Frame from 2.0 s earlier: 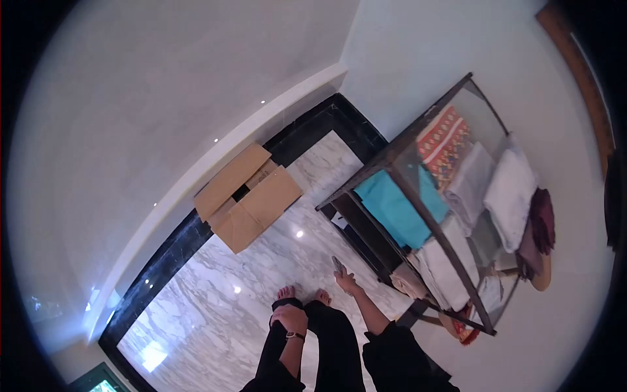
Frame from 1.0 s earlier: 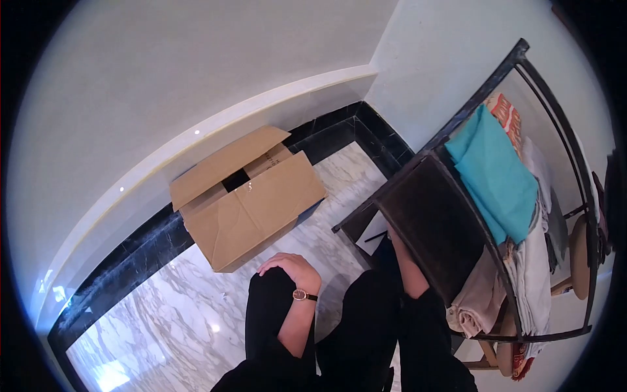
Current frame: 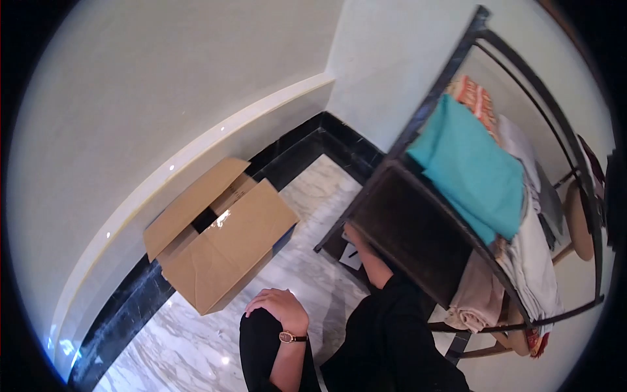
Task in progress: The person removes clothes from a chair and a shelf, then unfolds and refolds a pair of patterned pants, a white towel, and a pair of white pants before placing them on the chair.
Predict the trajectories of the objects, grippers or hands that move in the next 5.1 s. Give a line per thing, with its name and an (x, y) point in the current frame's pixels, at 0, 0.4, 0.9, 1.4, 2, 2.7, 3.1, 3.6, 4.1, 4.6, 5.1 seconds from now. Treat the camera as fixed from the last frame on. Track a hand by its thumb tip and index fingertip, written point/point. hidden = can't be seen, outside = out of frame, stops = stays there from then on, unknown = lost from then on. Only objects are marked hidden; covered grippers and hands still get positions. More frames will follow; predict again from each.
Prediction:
left hand: (276, 295)/(258, 295) (294, 279)/(278, 278) (334, 311)/(323, 310) outside unknown
right hand: (341, 220)/(355, 212) (335, 304)/(336, 280) outside/(363, 391) unknown

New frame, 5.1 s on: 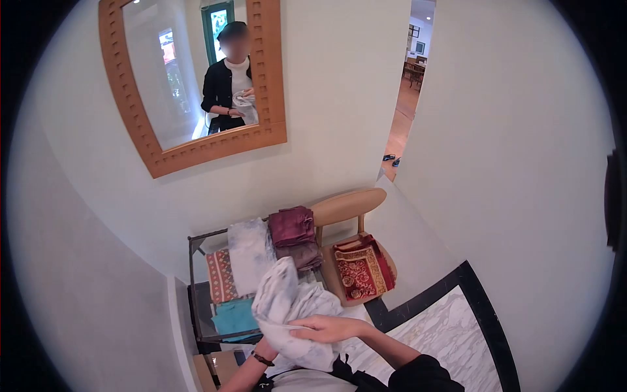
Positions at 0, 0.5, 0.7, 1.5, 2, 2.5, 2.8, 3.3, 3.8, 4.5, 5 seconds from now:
white and blue patterned cloth: (296, 316) (252, 391) (250, 379) (223, 388) outside (180, 384) (174, 368) (189, 359) (199, 383) (193, 384) (192, 381)
right hand: (294, 335)/(288, 334) (265, 381)/(264, 368) (306, 360)/(310, 353) (250, 369)/(240, 365) (218, 385)/(213, 378) (215, 356)/(207, 348) (213, 303)/(209, 302) (178, 310)/(171, 318) (170, 372)/(161, 353) (187, 364)/(177, 349) (194, 363)/(185, 357)

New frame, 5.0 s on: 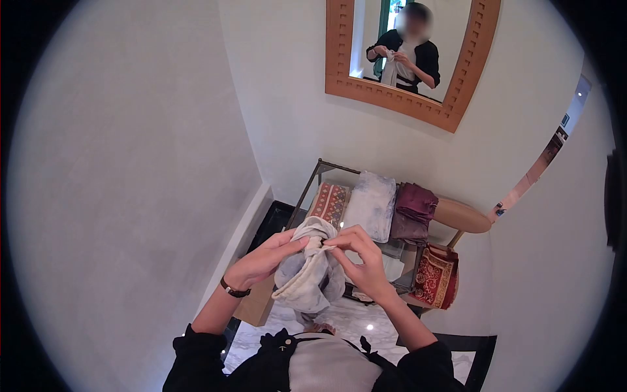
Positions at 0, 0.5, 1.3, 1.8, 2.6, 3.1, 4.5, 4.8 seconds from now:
white and blue patterned cloth: (310, 269) (335, 275) (331, 240) (353, 222) (429, 279) (465, 315) (403, 311) (393, 313)
left hand: (305, 238)/(318, 233) (330, 271)/(328, 248) (260, 201)/(314, 171) (329, 198)/(313, 138) (329, 244)/(334, 241) (329, 318)/(326, 306) (158, 146)/(160, 148) (142, 155)/(143, 158)
right hand: (332, 252)/(330, 242) (346, 238)/(346, 233) (359, 215)/(361, 181) (388, 103)/(372, 104) (529, 213)/(509, 210) (562, 292)/(553, 284) (574, 336)/(577, 326) (574, 323)/(577, 311)

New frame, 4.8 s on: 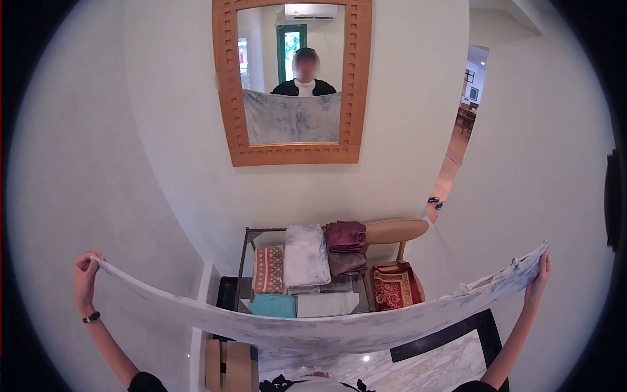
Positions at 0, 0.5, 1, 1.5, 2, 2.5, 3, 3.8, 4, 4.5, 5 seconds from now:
white and blue patterned cloth: (313, 335) (302, 343) (296, 311) (314, 327) (292, 336) (290, 331) (340, 299) (301, 286) (291, 281) (274, 280) (242, 276)
left hand: (94, 259)/(96, 260) (93, 263)/(95, 267) (135, 261)/(138, 257) (293, 338)/(306, 326) (292, 302)/(287, 294) (295, 320)/(285, 317) (264, 349)/(260, 335) (168, 286)/(153, 280) (154, 264)/(143, 257) (102, 258)/(101, 254) (87, 269)/(83, 269)
right hand: (545, 255)/(543, 245) (536, 252)/(532, 246) (480, 211)/(474, 218) (321, 284)/(318, 272) (307, 304)/(299, 288) (312, 285)/(306, 272) (439, 196)/(432, 187) (440, 195)/(434, 190) (430, 198)/(425, 194) (403, 191)/(398, 184) (335, 185)/(333, 183)

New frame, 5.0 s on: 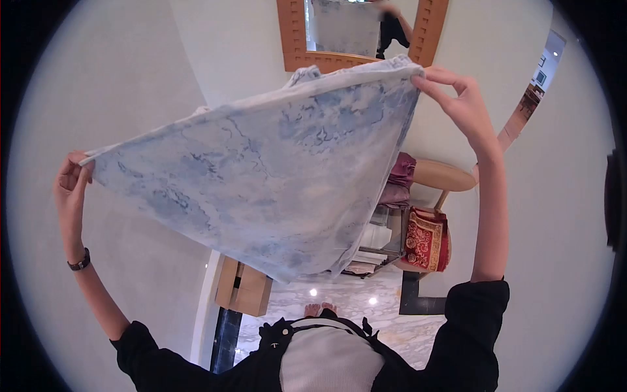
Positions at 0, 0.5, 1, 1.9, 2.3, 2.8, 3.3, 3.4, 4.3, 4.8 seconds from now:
white and blue patterned cloth: (279, 171) (239, 204) (228, 228) (212, 248) (217, 262) (255, 254) (281, 231) (280, 224) (215, 186) (169, 161)
left hand: (92, 168)/(88, 169) (95, 336)/(85, 320) (209, 391)/(236, 381) (196, 218)/(203, 168) (204, 228)/(207, 179) (221, 306)/(216, 292) (204, 260)/(196, 252) (204, 248)/(189, 237) (93, 140)/(87, 123) (44, 104)/(45, 92)
right hand: (418, 86)/(413, 84) (349, 78)/(341, 84) (236, 92)/(241, 99) (212, 174)/(205, 173) (226, 204)/(213, 196) (284, 194)/(272, 183) (350, 170)/(342, 157) (360, 169)/(351, 156) (255, 58)/(254, 57) (177, 3)/(189, 10)

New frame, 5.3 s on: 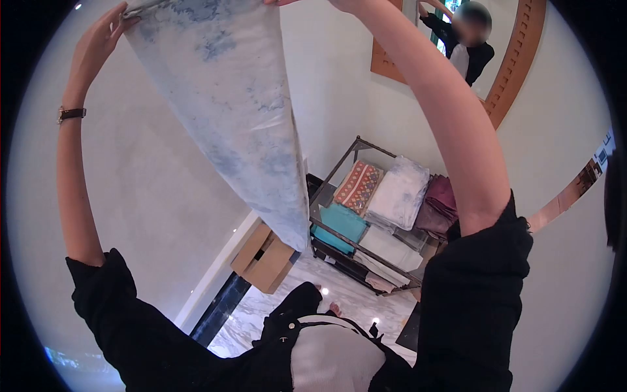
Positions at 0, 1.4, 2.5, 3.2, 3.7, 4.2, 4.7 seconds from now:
white and blue patterned cloth: (235, 113) (376, 60) (480, 176) (463, 205) (411, 168) (350, 175) (365, 192)
left hand: (125, 22)/(124, 5) outside (537, 198)/(536, 193) (565, 181)/(558, 183) (427, 127)/(415, 122) (303, 158)/(301, 159) (306, 186)/(304, 173)
right hand: outside (445, 10)/(435, 15) (575, 188)/(571, 175) (578, 178)/(579, 168) (467, 106)/(462, 105) (344, 130)/(346, 131) (333, 161)/(337, 146)

